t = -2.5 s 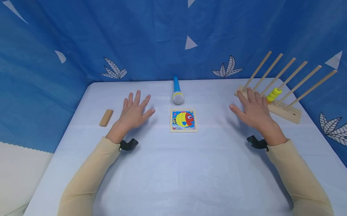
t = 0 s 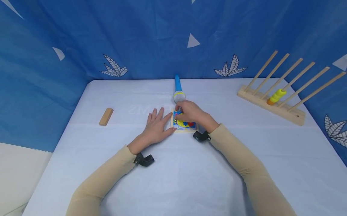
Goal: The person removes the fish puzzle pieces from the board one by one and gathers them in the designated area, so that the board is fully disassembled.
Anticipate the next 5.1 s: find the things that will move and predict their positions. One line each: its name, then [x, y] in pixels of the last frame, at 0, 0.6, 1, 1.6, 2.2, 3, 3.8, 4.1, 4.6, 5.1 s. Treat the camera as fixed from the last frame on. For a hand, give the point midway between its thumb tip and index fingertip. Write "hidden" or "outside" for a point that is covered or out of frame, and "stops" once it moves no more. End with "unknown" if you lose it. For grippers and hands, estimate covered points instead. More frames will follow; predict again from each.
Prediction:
blue corner puzzle piece: [177, 113] [177, 114] [178, 113] [177, 113] [177, 113] [177, 112] [203, 103] [204, 105] [204, 106] [203, 108]
right hand: [175, 115] [175, 115] [175, 115] [174, 114] [173, 114] [174, 111] [202, 101] [203, 103] stops

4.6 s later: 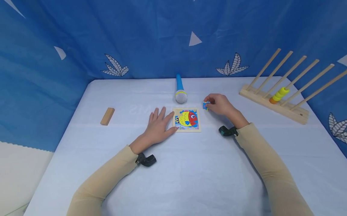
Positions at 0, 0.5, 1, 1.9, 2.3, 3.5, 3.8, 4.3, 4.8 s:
right hand: [206, 104] [206, 105] [205, 105] [206, 103] [200, 100] [187, 105] [185, 107] [183, 112] [183, 113]

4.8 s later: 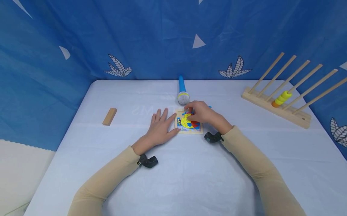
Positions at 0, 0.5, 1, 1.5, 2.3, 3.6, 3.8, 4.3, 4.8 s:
blue and yellow fish-back puzzle piece: [187, 115] [187, 115] [187, 115] [187, 114] [188, 114] [187, 113] [188, 113] [204, 107] [217, 106]
right hand: [185, 115] [185, 115] [185, 116] [185, 116] [186, 116] [188, 113] [188, 111] [205, 105] [217, 103]

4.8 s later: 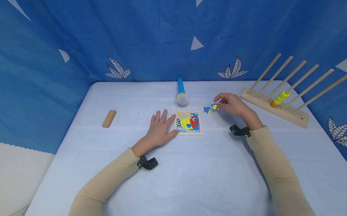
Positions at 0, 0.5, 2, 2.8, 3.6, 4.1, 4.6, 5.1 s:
right hand: [216, 104] [216, 106] [216, 108] [216, 108] [209, 99] [198, 105] [194, 113] [192, 117]

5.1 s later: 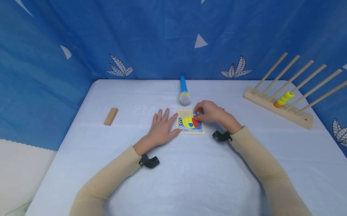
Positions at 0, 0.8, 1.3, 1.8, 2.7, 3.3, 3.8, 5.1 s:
red and blue fish-eye puzzle piece: [197, 115] [197, 114] [197, 114] [197, 114] [219, 104] [229, 108] [228, 109] [226, 109]
right hand: [195, 116] [195, 116] [194, 116] [195, 115] [218, 102] [229, 105] stops

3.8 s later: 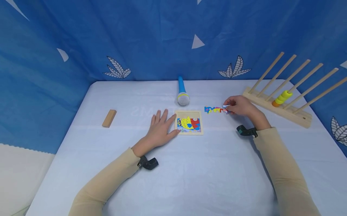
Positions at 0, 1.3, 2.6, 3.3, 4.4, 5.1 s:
right hand: [226, 107] [225, 108] [198, 107] [180, 115] [179, 122] [179, 123]

